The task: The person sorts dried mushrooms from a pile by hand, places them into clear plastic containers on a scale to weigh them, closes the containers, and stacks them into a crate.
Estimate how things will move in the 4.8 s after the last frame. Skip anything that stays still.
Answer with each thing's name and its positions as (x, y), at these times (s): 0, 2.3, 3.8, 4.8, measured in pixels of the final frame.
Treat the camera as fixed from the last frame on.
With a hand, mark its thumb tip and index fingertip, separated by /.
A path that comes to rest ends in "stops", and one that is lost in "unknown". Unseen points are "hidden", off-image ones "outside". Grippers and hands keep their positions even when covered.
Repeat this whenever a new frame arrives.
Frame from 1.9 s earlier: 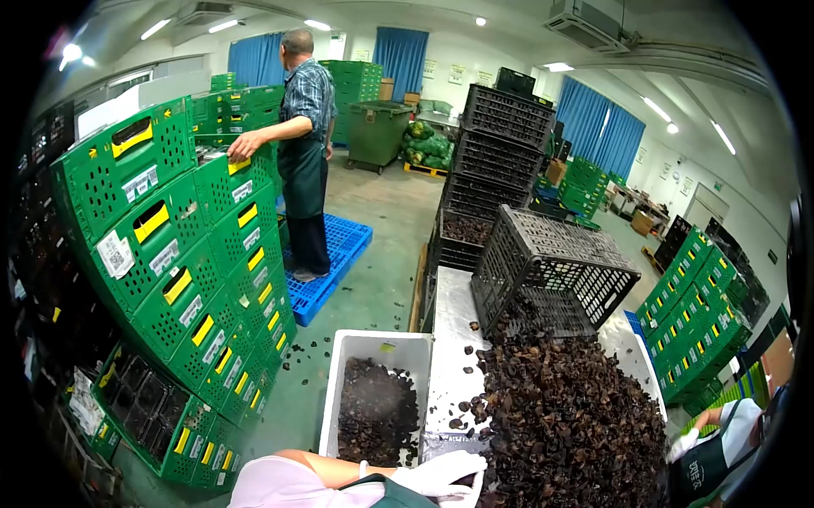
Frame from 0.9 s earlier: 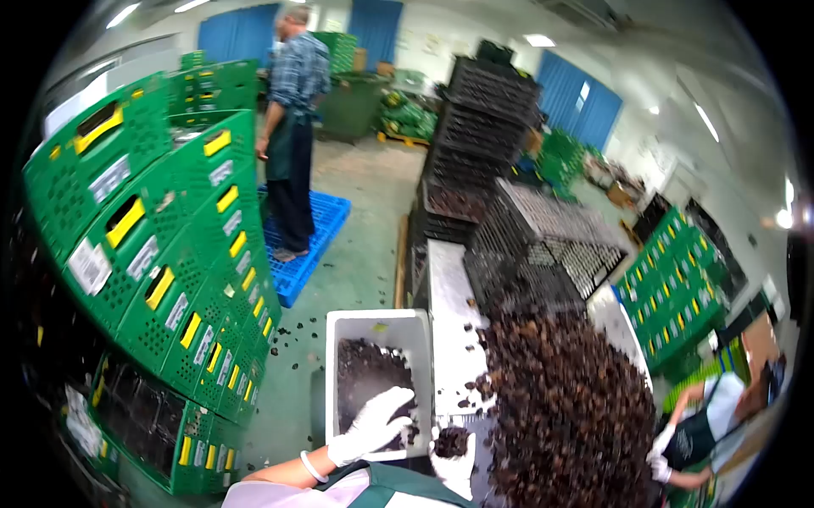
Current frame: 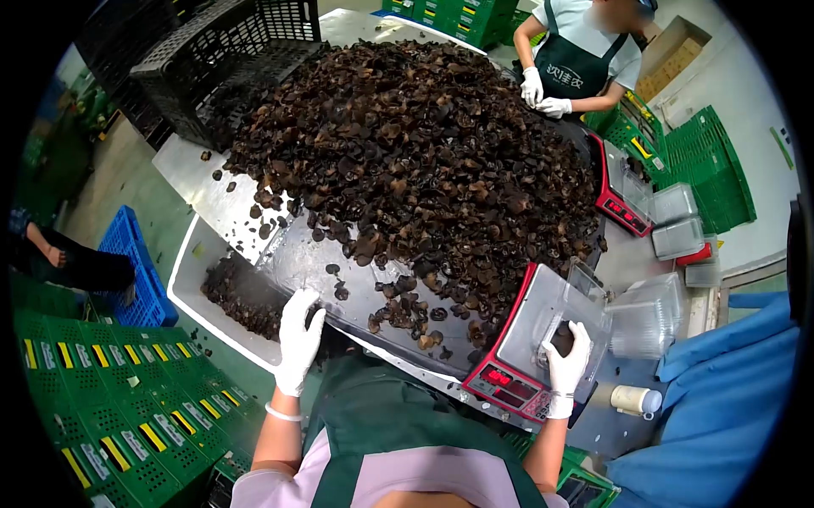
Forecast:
left hand: (321, 314)/(317, 297) (114, 244)/(79, 224) (191, 286)/(190, 252) (318, 341)/(324, 334)
right hand: (546, 346)/(572, 324) (390, 284)/(383, 272) (293, 327)/(284, 313) (352, 322)/(342, 324)

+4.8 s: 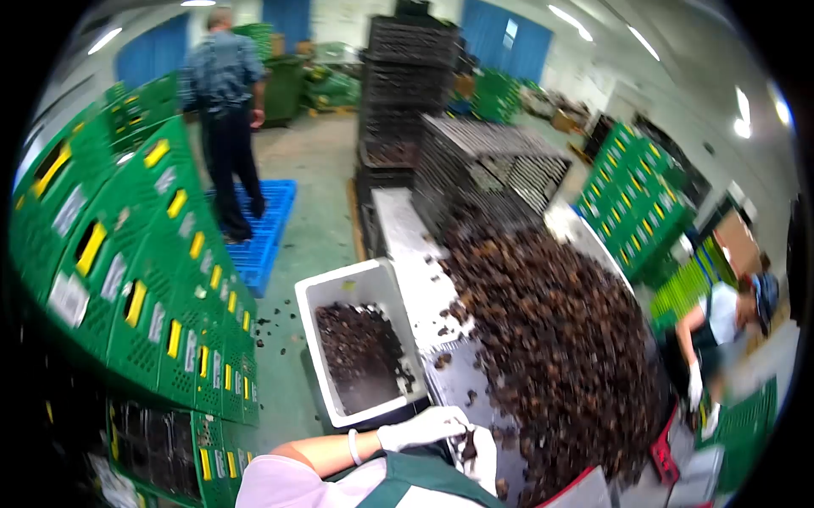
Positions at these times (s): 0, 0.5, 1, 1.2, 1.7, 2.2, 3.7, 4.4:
handful of dark dried mushrooms: (467, 446) (498, 448) (562, 488) outside hidden hidden hidden hidden
left hand: (464, 430)/(466, 428) (496, 435)/(497, 435) (472, 416)/(478, 414) (472, 403)/(473, 400) (490, 432)/(498, 426) (467, 408)/(470, 403) (489, 428)/(497, 426) (459, 415)/(461, 409)
right hand: (480, 434)/(468, 431) (510, 445)/(502, 438) (569, 487)/(574, 481) outside (506, 434)/(515, 420) (519, 449)/(520, 441) (521, 460)/(526, 443) (475, 445)/(479, 430)

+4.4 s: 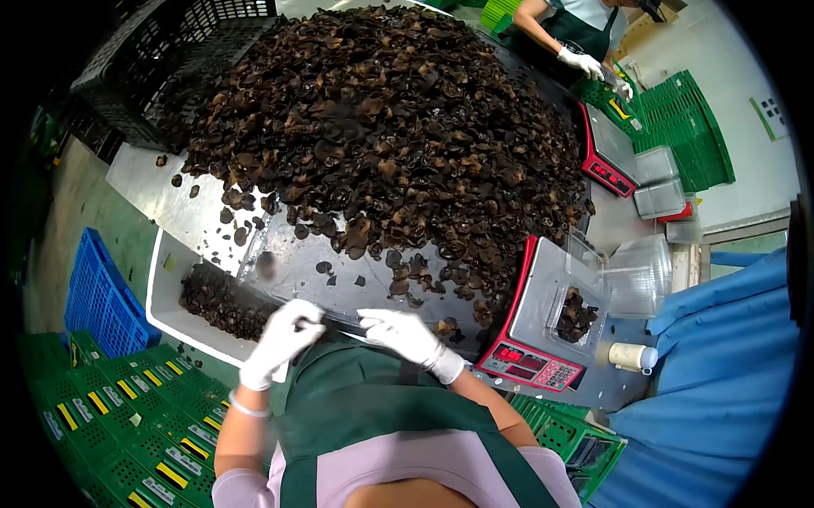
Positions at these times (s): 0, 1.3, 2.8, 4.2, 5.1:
handful of dark dried mushrooms: hidden (354, 240) (322, 323) (583, 311) hidden
left hand: (321, 333)/(317, 324) (323, 284)/(332, 275) (307, 329)/(302, 305) (338, 296)/(337, 279) (347, 247)/(355, 232)
right hand: (373, 336)/(362, 314) (357, 251)/(361, 229) (312, 319)/(309, 306) (583, 304)/(592, 299) (459, 213)/(489, 196)

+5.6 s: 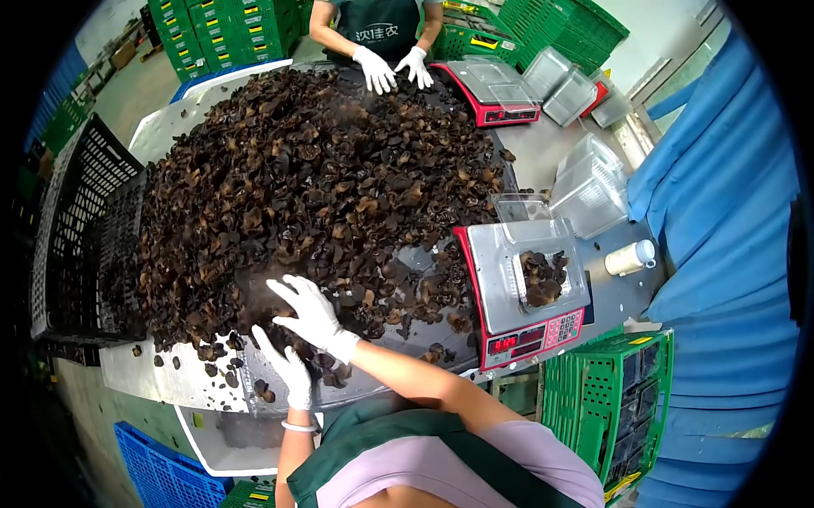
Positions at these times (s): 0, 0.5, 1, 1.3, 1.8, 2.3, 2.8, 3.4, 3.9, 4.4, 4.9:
handful of dark dried mushrooms: hidden hidden hidden hidden hidden (437, 303) hidden hidden hidden hidden (361, 370)
left hand: (288, 344)/(256, 330) (266, 342)/(242, 329) (266, 340)/(245, 328) (288, 350)/(276, 338) (371, 357)/(361, 341) (336, 374)/(341, 354) (260, 446)/(262, 434) (373, 391)/(372, 366) (331, 413)/(346, 401) (307, 400)/(301, 393) (298, 401)/(309, 386)
right hand: (278, 321)/(272, 278) (413, 248)/(429, 223) (380, 312)/(374, 294) (406, 329)/(395, 318) (399, 311)/(398, 298) (456, 282)/(435, 291) (396, 353)/(398, 324) (404, 373)/(395, 364) (383, 356)/(377, 348) (339, 386)/(338, 374) (361, 364)/(344, 362)

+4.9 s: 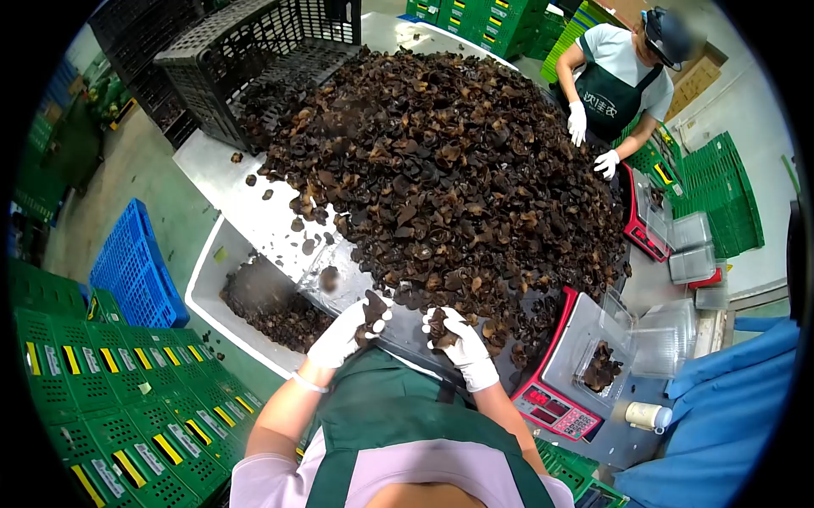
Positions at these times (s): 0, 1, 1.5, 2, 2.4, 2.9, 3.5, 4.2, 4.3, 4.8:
handful of dark dried mushrooms: (440, 326) (432, 309) (540, 345) (629, 371) hidden hidden hidden hidden hidden hidden
left hand: (371, 306)/(387, 304) (426, 309)/(427, 291) (406, 316)/(414, 295) (385, 300)/(393, 294) (512, 349)/(525, 336) (588, 389)/(598, 374) (554, 397)/(555, 385) (576, 356)/(582, 346) (607, 363)/(614, 354) (559, 351)/(559, 349)
right hand: (447, 321)/(431, 310) (444, 289)/(412, 291) (430, 311)/(414, 307) (622, 361)/(630, 359) (641, 392)/(643, 387) (616, 386)/(627, 376) (620, 397)/(624, 387) (626, 400)/(630, 392) (626, 405)/(631, 396) (636, 388)/(640, 378)

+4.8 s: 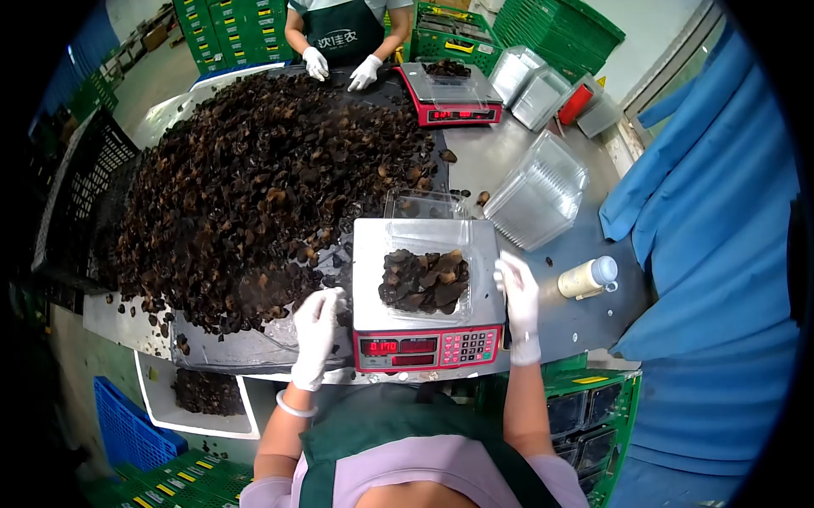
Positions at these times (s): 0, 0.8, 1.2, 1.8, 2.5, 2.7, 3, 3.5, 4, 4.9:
clear plastic clamshell container: (425, 281) (424, 283) (421, 286) (439, 365) outside outside hidden hidden hidden hidden
clear plastic clamshell container: hidden hidden hidden hidden hidden hidden hidden (523, 197) (427, 254) (331, 299)
left hand: (333, 297)/(339, 294) (379, 310)/(379, 308) (377, 322)/(372, 316) (409, 313)/(412, 311) (485, 417)/(502, 408) (489, 407)/(505, 397) (462, 396)/(470, 378) (302, 412)/(295, 400) (223, 362)/(222, 353) (231, 353)/(218, 333)
right hand: (500, 271)/(502, 255) (471, 313)/(463, 320) (465, 320)/(459, 320) (499, 356)/(514, 334) outside outside (601, 307)/(604, 300) (527, 187)/(539, 187) (429, 303)/(434, 300) (225, 317)/(221, 298)

